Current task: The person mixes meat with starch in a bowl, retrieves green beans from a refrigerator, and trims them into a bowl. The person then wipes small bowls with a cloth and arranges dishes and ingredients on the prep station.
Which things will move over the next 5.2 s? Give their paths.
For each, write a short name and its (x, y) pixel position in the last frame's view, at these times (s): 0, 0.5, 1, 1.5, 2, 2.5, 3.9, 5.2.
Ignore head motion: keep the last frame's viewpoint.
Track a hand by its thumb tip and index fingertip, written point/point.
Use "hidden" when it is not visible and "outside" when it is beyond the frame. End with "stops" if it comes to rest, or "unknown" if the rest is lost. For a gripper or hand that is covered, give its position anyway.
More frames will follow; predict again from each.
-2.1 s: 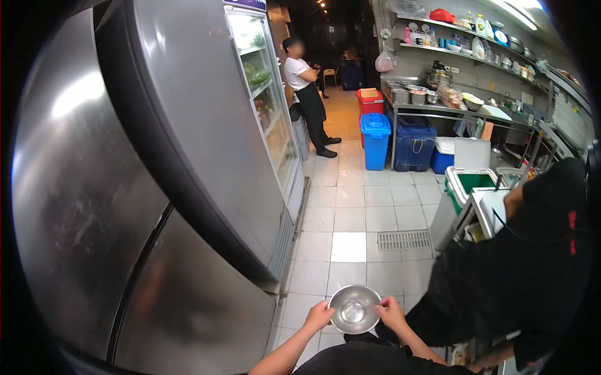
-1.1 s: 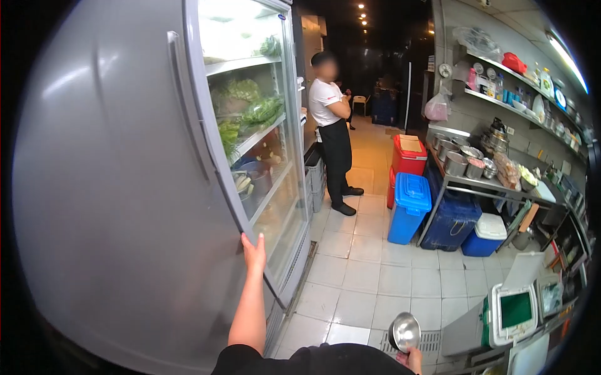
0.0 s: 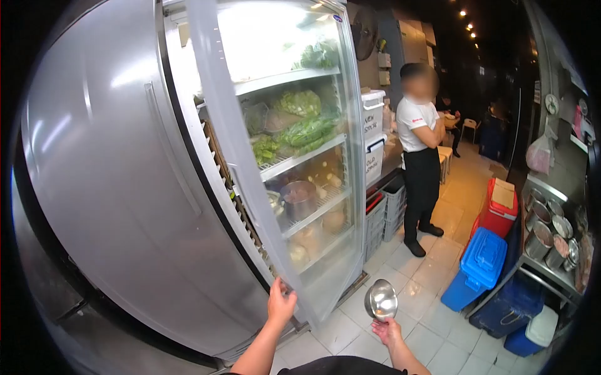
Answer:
stainless steel mixing bowl: (381, 300) (408, 281) (463, 262) hidden hidden hidden hidden hidden
glass refrigerator door: (296, 169) (422, 145) (447, 149) hidden hidden hidden hidden hidden
small clear plastic bag: hidden hidden hidden hidden (302, 33) (296, 34) (277, 22) (265, 276)
bunch of green beans: hidden hidden hidden hidden hidden hidden (278, 23) (267, 284)
left hand: (292, 292)/(277, 277) (276, 248)/(272, 239) (302, 56)/(295, 51) (297, 35)/(296, 34) (284, 36)/(279, 34) (287, 31)/(283, 28) (265, 16)/(262, 13) (243, 262)/(245, 264)
right hand: (386, 316)/(379, 316) (412, 295)/(408, 293) (461, 275)/(458, 273) unknown

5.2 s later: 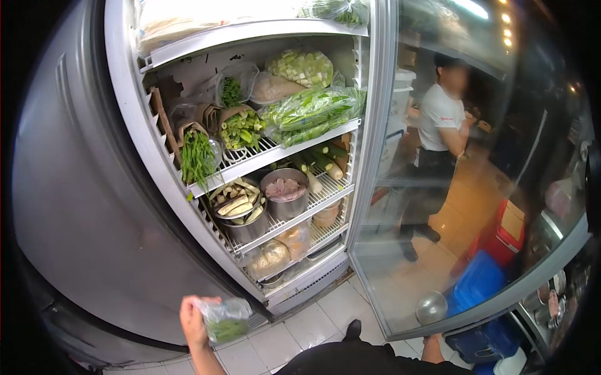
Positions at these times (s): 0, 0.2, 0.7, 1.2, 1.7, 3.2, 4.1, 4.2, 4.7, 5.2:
stainless steel mixing bowl: hidden hidden (360, 306) (262, 325) (265, 324) (276, 317) outside outside outside hidden
glass refrigerator door: hidden hidden (419, 148) (283, 207) (283, 207) (283, 207) (283, 207) (283, 207) (283, 207) hidden
small clear plastic bag: (224, 319) (233, 350) (240, 360) (237, 345) (262, 326) (270, 319) outside outside hidden hidden
bunch of green beans: (227, 329) (234, 357) (241, 366) (238, 351) (264, 329) (274, 321) outside outside hidden hidden
left hand: (197, 299)/(200, 300) (205, 331)/(209, 332) (219, 347)/(223, 349) (210, 336)/(214, 332) (269, 345)/(261, 327) (260, 316)/(251, 308) outside/(211, 373) outside unknown

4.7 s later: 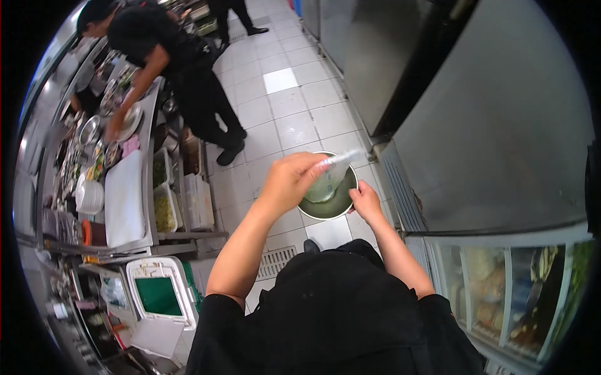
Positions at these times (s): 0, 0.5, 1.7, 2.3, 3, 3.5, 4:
stainless steel mixing bowl: (326, 187) (246, 155) (114, 195) (108, 201) (99, 203) stops
small clear plastic bag: (328, 175) (207, 126) (108, 227) (104, 235) (96, 219) (89, 224) (136, 283)
bunch of green beans: (322, 189) (224, 132) (113, 191) (109, 201) stops
left hand: (323, 164)/(324, 158) (181, 130)/(184, 129) (100, 232)/(101, 233) (103, 207)/(100, 204) (93, 197)/(92, 196) (84, 219)/(83, 217) (124, 286)/(122, 288)
right hand: (352, 188)/(351, 190) (266, 139)/(267, 143) (118, 178)/(120, 180) (115, 175)/(119, 175) (94, 188)/(98, 190) (94, 179)/(96, 183) (103, 192)/(95, 194)

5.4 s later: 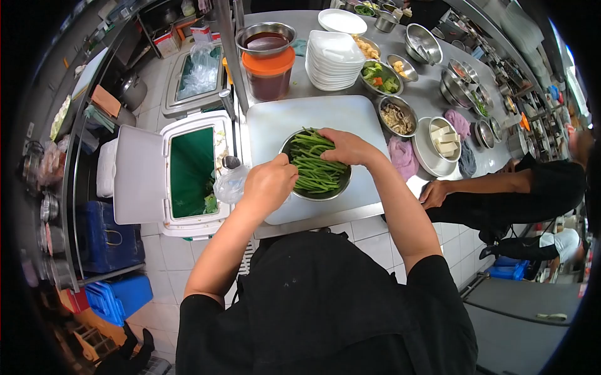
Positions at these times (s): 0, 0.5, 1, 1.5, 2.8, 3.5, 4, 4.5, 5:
small clear plastic bag: (231, 185) (235, 181) (237, 185) (237, 183) (206, 180) (243, 166) (244, 178) (166, 226) (173, 238)
left hand: (295, 173)/(294, 170) (297, 181)/(296, 174) (307, 182)/(306, 171) (308, 179)/(312, 163) (200, 146)/(196, 138) (321, 156)/(318, 154) (252, 139)/(250, 130) (143, 207)/(144, 204) (124, 213)/(130, 207)
right hand: (324, 155)/(318, 133) (321, 162)/(315, 137) (320, 182)/(319, 174) (322, 179)/(318, 183) (331, 143)/(331, 143) (339, 146)/(341, 145) (335, 156)/(337, 150) (207, 186)/(192, 175) (208, 225)/(199, 209)

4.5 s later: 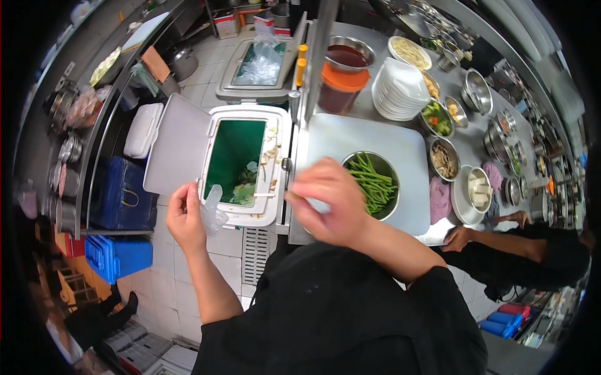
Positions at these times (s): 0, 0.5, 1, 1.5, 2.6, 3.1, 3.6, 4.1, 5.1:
small clear plastic bag: (212, 212) (219, 226) (315, 229) (325, 204) (333, 215) (333, 217) (332, 218) (332, 218) (368, 217)
bunch of green beans: (370, 187) (370, 187) (370, 187) (370, 187) (371, 194) (376, 191) (372, 198) (373, 198) (381, 198)
left hand: (193, 187)/(194, 183) (171, 187)/(180, 183) (308, 221)/(301, 206) (328, 177)/(329, 171) (341, 188)/(340, 183) (341, 189)/(341, 182) (341, 188)/(341, 183) (341, 187)/(340, 182) (377, 195)/(381, 189)
right hand: (291, 190)/(287, 178) (257, 221)/(250, 203) (323, 211)/(325, 210) (402, 205)/(403, 198) (398, 214)/(399, 202) (400, 216)/(403, 201) (398, 216)/(400, 202) (396, 200)/(396, 191) (394, 198)/(397, 190)

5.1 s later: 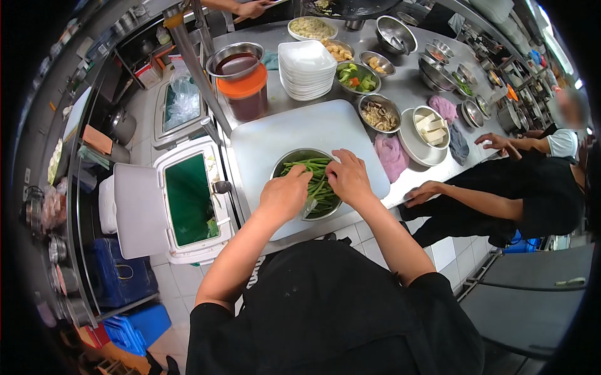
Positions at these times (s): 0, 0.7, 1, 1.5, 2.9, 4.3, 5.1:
small clear plastic bag: (305, 206) (303, 205) (310, 207) (315, 225) (151, 150) (283, 229) (285, 230)
bunch of green beans: (315, 183) (315, 183) (315, 183) (315, 183) (315, 183) (311, 194) (303, 192)
left hand: (305, 182)/(307, 174) (303, 181)/(305, 169) (315, 184)/(316, 173) (319, 199)/(318, 196) (141, 125)/(129, 124) (277, 195)/(275, 206) (277, 195)/(276, 205)
right hand: (332, 175)/(330, 167) (336, 177)/(338, 171) (335, 185)/(338, 179) (328, 197)/(329, 193) (341, 187)/(337, 178) (344, 201)/(345, 188) (312, 193)/(300, 167)

